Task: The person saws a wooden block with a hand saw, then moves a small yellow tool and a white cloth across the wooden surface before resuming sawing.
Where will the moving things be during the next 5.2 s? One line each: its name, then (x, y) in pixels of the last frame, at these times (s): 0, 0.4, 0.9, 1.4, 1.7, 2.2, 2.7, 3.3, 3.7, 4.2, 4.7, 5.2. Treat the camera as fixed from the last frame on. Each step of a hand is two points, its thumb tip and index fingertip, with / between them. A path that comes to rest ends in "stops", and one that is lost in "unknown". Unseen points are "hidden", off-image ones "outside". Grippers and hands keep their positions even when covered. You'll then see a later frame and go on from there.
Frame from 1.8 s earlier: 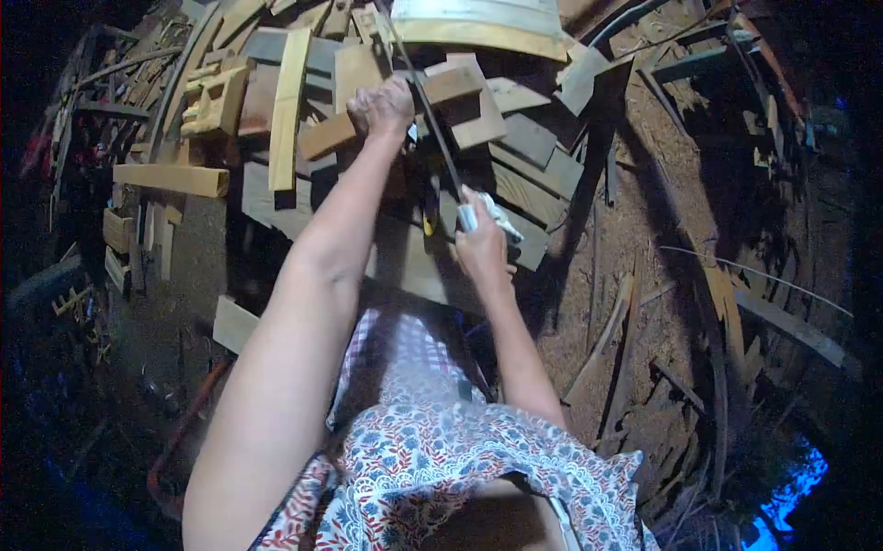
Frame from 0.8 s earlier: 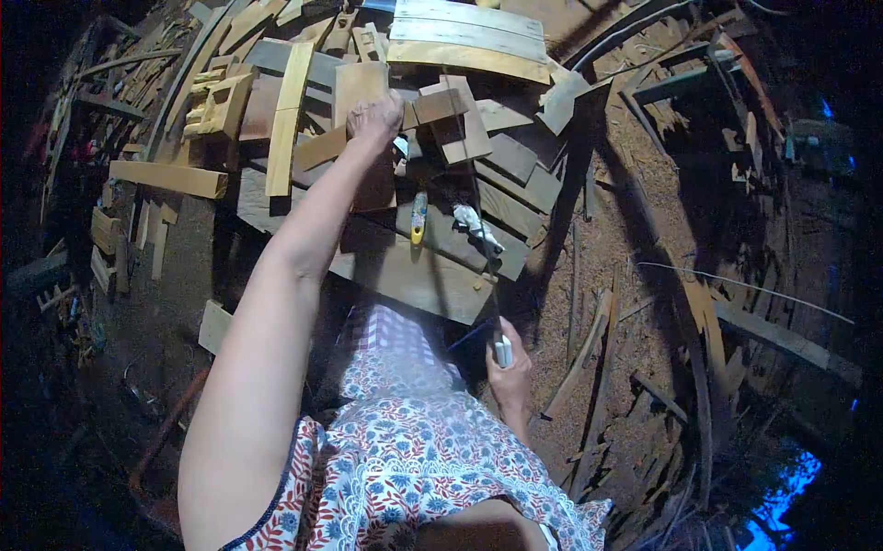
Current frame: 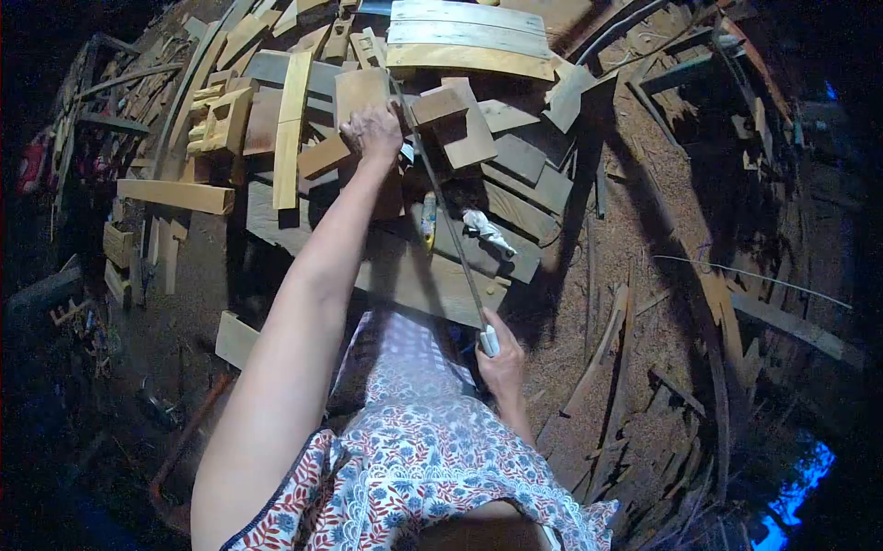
hand saw with pale handle: (446, 218) (446, 217) (447, 218) (439, 192) (433, 169) (427, 156) (439, 189) (437, 187) (442, 207) (427, 159) (422, 145) (428, 165)
right hand: (482, 342)/(488, 312) (478, 342)/(488, 308) (484, 347)/(490, 318) (479, 327)/(488, 289) (475, 295)/(481, 253) (469, 287)/(473, 246) (476, 320)/(483, 284) (475, 318)/(481, 284) (475, 334)/(481, 301) (461, 283)/(468, 247) (452, 265)/(461, 230) (459, 292)/(463, 255)

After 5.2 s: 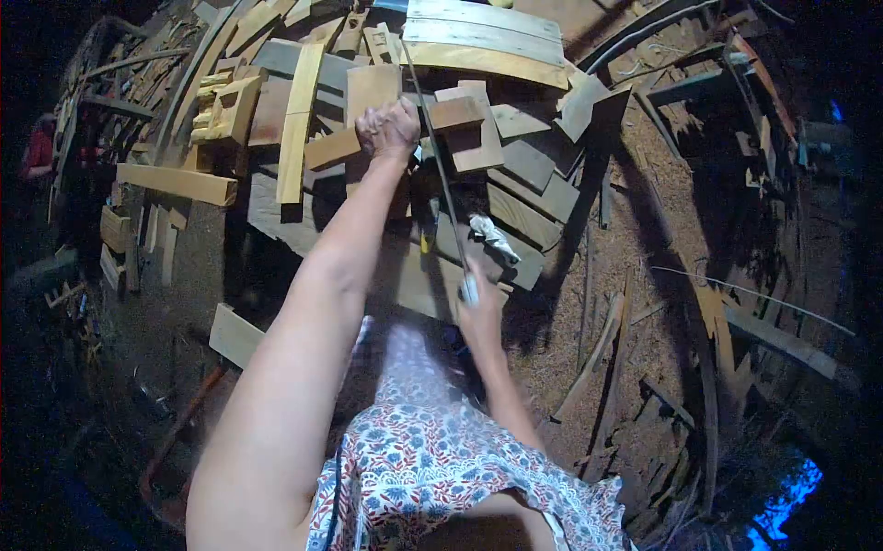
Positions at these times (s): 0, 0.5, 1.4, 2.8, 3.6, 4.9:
hand saw with pale handle: (439, 168) (451, 213) (437, 155) (435, 147) (434, 149) (446, 187)
right hand: (463, 298)/(469, 261) (470, 340)/(480, 308) (465, 283)/(471, 244) (463, 281)/(474, 244) (464, 286)/(477, 248) (472, 326)/(483, 292)

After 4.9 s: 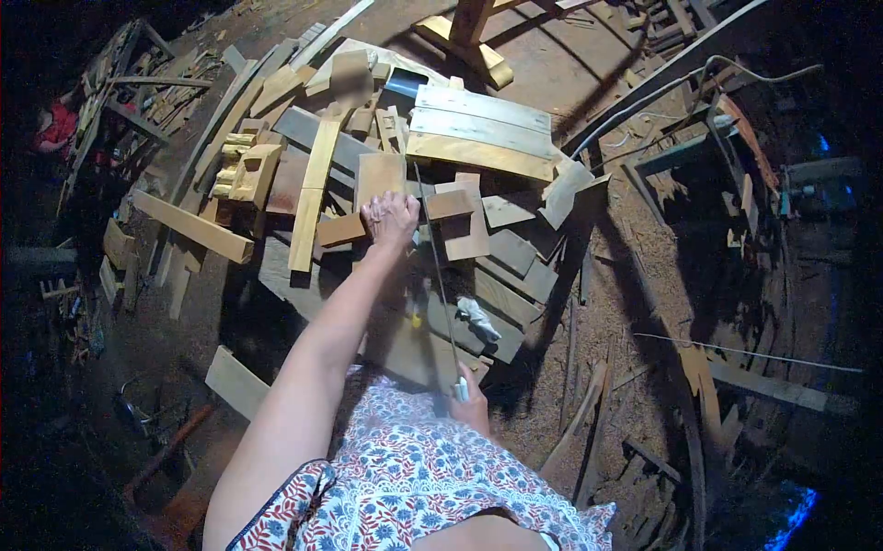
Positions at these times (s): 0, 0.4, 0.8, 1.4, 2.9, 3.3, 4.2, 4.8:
hand saw with pale handle: (439, 273) (429, 234) (438, 269) (427, 228) (427, 227) (425, 221) (427, 229) (434, 260)
right hand: (455, 393)/(465, 365) (444, 349)/(457, 318) (454, 379)/(465, 349) (448, 352)/(462, 322) (452, 344)/(459, 312) (454, 343)/(459, 310) (458, 339)/(465, 305) (464, 374)/(469, 343)

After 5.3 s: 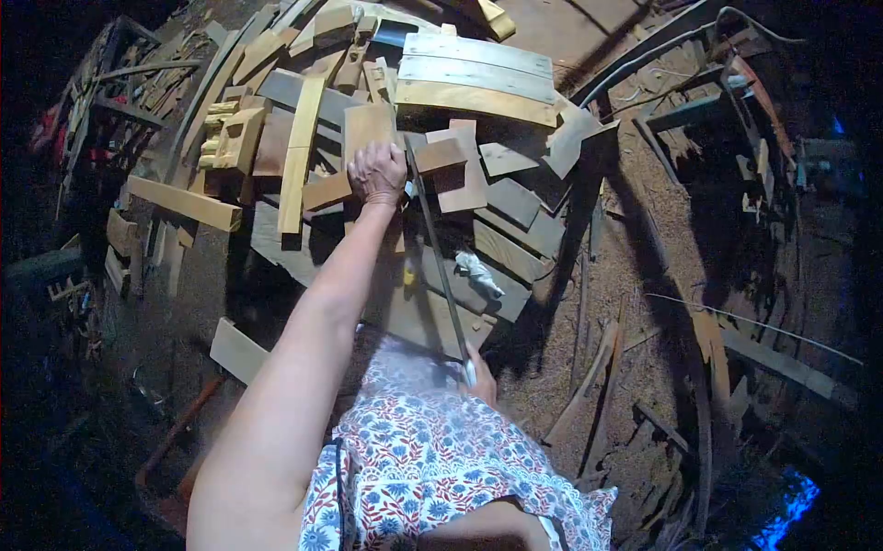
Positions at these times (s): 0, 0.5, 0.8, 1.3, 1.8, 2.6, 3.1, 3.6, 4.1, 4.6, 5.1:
hand saw with pale handle: (437, 259) (441, 257) (430, 228) (425, 219) (423, 219) (425, 217) (431, 211) (456, 188) (439, 227) stops
brown wooden block: (385, 172) (383, 172) (382, 177) (383, 176) (382, 177) (384, 175) (382, 168) (383, 174) (381, 179) (388, 193) (386, 176)
left hand: (395, 147)/(388, 155) (394, 149)/(387, 156) (394, 151)/(388, 157) (396, 153)/(389, 158) (396, 153)/(390, 159) (400, 153)/(391, 160) (401, 149)/(392, 150) (399, 166)/(390, 143) (393, 182)/(397, 155) (407, 177)/(398, 174) (404, 154)/(399, 163)
right hand: (458, 377)/(469, 345) (461, 379)/(473, 351) (460, 350)/(467, 314) (434, 342)/(456, 307) (429, 333)/(462, 300) (432, 331)/(455, 301) (449, 330)/(466, 296) (465, 341)/(476, 307) (460, 347)/(470, 316) (460, 344)/(471, 316) (459, 340)/(470, 311)

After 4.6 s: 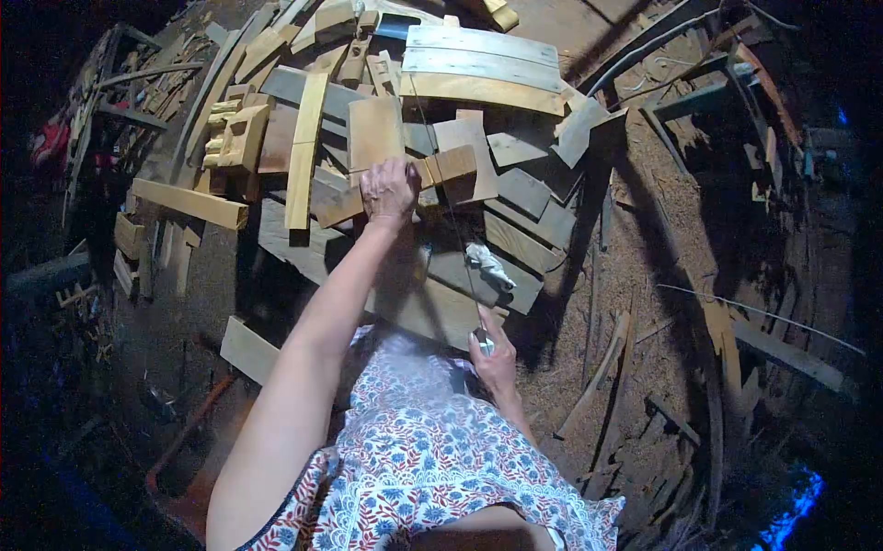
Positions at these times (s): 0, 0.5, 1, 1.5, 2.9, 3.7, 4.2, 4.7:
hand saw with pale handle: (450, 209) (447, 213) (449, 217) (447, 211) (443, 207) (445, 216) (440, 190) (428, 162)
brown wooden block: (396, 186) (394, 169) stops
left hand: (414, 169)/(405, 166) (410, 146)/(406, 155) (408, 146)/(401, 153) stops
right hand: (472, 337)/(482, 308) (471, 333)/(481, 304) (483, 340)/(493, 306) (480, 336)/(486, 300) (476, 327)/(484, 292) (479, 335)/(486, 295) (476, 309)/(483, 265) (465, 275)/(472, 233)

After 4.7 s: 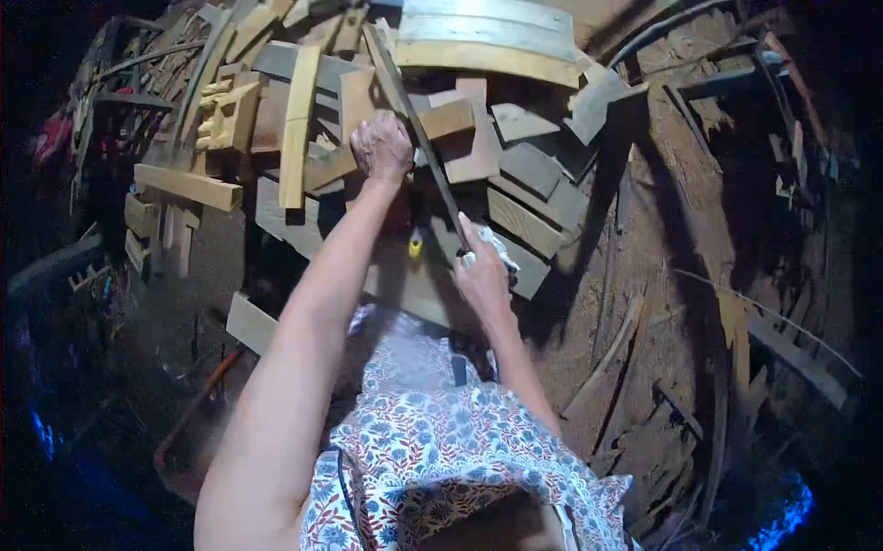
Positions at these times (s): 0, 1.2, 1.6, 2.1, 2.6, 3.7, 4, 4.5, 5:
hand saw with pale handle: (421, 138) (440, 185) (419, 152) (434, 191) (428, 197) (437, 220) (472, 277) (433, 206) (420, 168)
right hand: (460, 260)/(469, 216) (480, 320)/(487, 277) (450, 277)/(457, 231) (480, 328)/(485, 283) (456, 323)/(464, 280) (465, 354)/(477, 311) (462, 353)/(481, 314) (458, 333)/(467, 294) (451, 298)/(459, 255)

